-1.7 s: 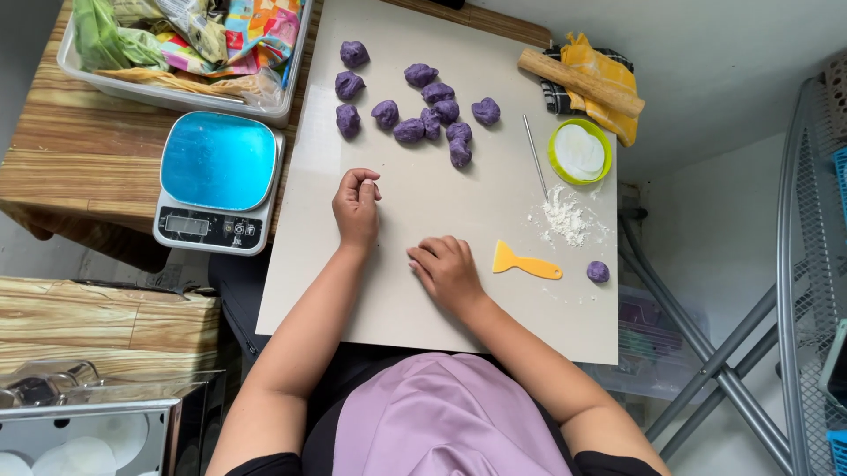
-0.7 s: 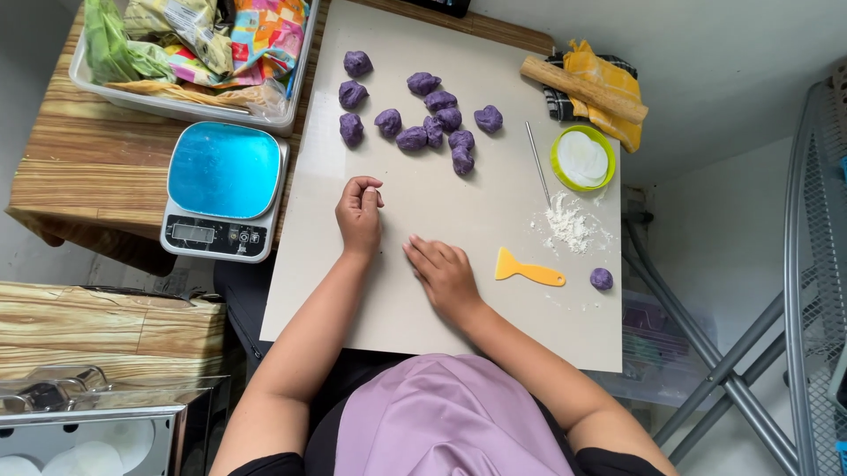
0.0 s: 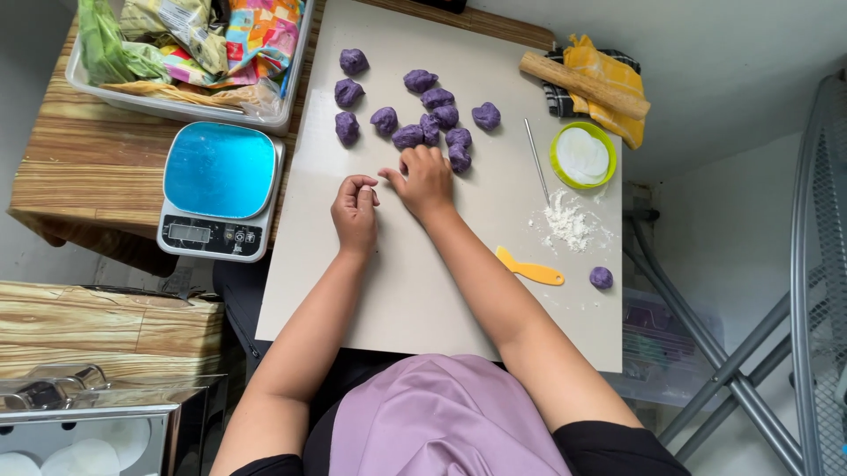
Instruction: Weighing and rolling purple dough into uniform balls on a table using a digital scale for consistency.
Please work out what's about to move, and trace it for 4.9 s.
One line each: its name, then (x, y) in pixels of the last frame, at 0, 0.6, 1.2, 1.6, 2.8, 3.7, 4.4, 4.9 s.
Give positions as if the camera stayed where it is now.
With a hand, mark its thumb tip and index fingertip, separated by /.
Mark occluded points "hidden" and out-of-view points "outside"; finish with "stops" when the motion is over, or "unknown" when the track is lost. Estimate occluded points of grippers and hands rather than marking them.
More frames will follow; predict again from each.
purple dough ball: (441, 258) (442, 268) hidden hidden (424, 252) (422, 219) (426, 221) (428, 221)
right hand: (379, 174)/(406, 174) (412, 270)/(441, 265) (381, 208)/(389, 180) (415, 262)/(410, 238) (408, 248)/(409, 243) (423, 190)/(400, 188) (389, 188)/(402, 189) (406, 218)/(423, 221)

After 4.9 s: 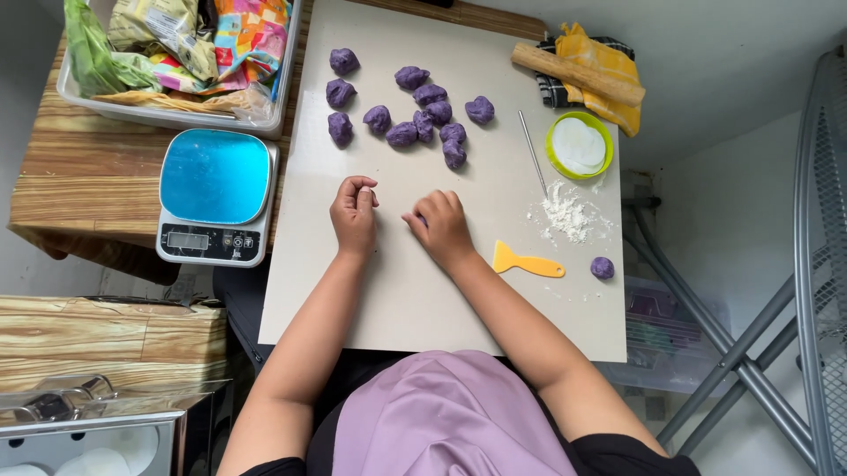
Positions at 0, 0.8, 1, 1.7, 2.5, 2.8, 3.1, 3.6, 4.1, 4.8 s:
purple dough ball: (425, 218) hidden hidden (423, 230) (414, 212) (410, 204) (408, 200) (415, 207) (439, 224) (439, 229)
left hand: (363, 188)/(374, 187) (363, 186)/(374, 184) (362, 189)/(372, 187) (364, 187)/(374, 185) (362, 187)/(373, 185) (364, 184)/(375, 182) (364, 186)/(374, 183) (421, 223)/(410, 193) (428, 229)/(434, 216) (443, 242)/(441, 217)
right hand: (402, 216)/(419, 218) (386, 164)/(397, 168) (383, 173)/(391, 166) (408, 229)/(412, 219) (396, 234)/(393, 219) (396, 205)/(399, 194) (411, 153)/(401, 141) (486, 195)/(480, 179) (434, 229)/(431, 205) (453, 216)/(444, 185)

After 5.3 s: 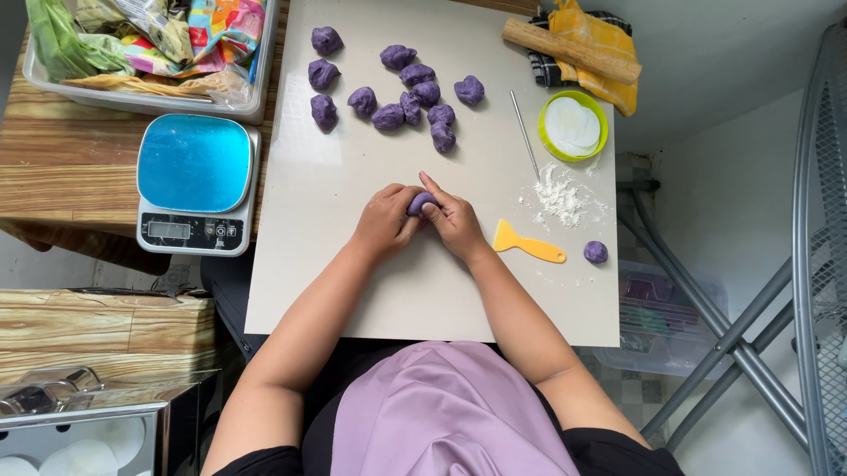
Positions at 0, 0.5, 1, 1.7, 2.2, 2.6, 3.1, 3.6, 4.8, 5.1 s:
purple dough ball: (422, 204) (422, 207) (433, 212) hidden hidden hidden (418, 233) hidden hidden hidden
left hand: (422, 217)/(424, 193) (427, 219)/(423, 186) (433, 233)/(435, 178) (357, 176)/(308, 146) (341, 173)/(292, 154) (341, 167)/(295, 148) (337, 170)/(292, 153) (345, 168)/(300, 145) (341, 174)/(318, 149) (340, 176)/(322, 152)
right hand: (425, 204)/(421, 172) (437, 204)/(414, 193) (430, 207)/(433, 170) (376, 212)/(395, 189) (407, 251)/(409, 235) (367, 218)/(390, 213) (402, 234)/(407, 228) (366, 224)/(387, 222) (385, 163)/(406, 167) (401, 188)/(414, 191)

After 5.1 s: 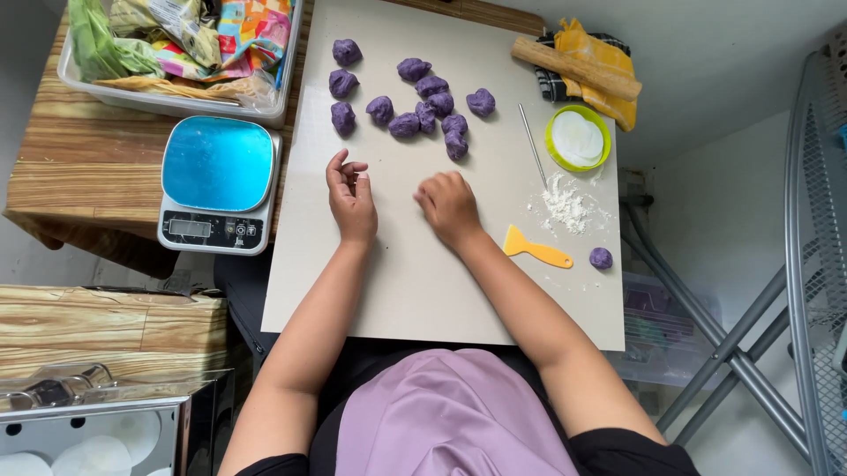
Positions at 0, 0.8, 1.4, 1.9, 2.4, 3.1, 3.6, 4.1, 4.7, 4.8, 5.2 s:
purple dough ball: hidden hidden (420, 210) (448, 229) (440, 192) (436, 209) (434, 221) (442, 214) (453, 205) (450, 191) (444, 206)
left hand: (360, 177)/(343, 153) (361, 175)/(347, 150) (362, 171)/(351, 148) (360, 174)/(351, 152) (362, 172)/(354, 151) (364, 171)/(358, 150) (362, 172)/(358, 153) stops
right hand: (417, 190)/(428, 193) (400, 181)/(410, 184) (399, 213)/(411, 205) (430, 221)/(435, 222) (420, 186)/(432, 192) (410, 215)/(436, 227) (412, 220)/(429, 223) (425, 180)/(438, 170) (430, 199)/(446, 199) (426, 183)/(442, 184) (424, 200)/(436, 204)

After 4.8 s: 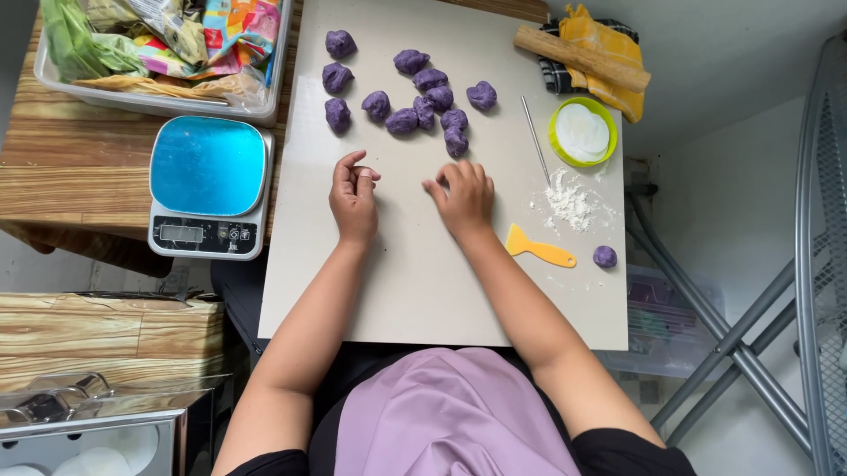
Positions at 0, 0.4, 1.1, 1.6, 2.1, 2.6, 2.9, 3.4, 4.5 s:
purple dough ball: (450, 190) (444, 207) (453, 208) (456, 223) (441, 204) (438, 206) (470, 206) (457, 223) (433, 224)
right hand: (425, 183)/(441, 183) (423, 201)/(436, 205) (432, 206)/(443, 195) (436, 213)/(443, 214) (429, 203)/(433, 195) (425, 211)/(429, 192) (450, 199)/(455, 188) (437, 221)/(442, 200) (418, 227)/(420, 202)

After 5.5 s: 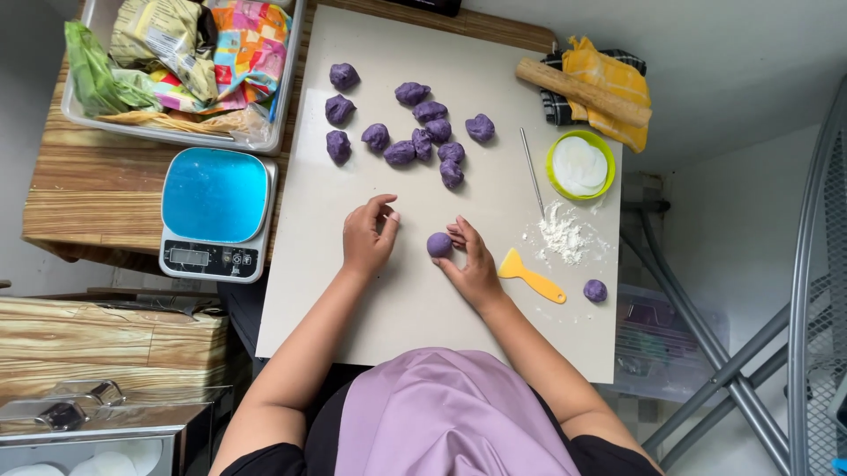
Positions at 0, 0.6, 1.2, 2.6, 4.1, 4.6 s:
purple dough ball: (439, 245) (441, 246) (423, 233) (557, 209) hidden hidden
left hand: (396, 218)/(396, 201) (433, 264)/(435, 233) (426, 248)/(423, 220) (442, 251)/(436, 227) (425, 238)/(428, 230) (381, 223)/(389, 214)
right hand: (436, 259)/(461, 218) (461, 249)/(479, 215) (453, 247)/(456, 230) (549, 219)/(547, 208) (433, 283)/(446, 284) (389, 231)/(410, 219)

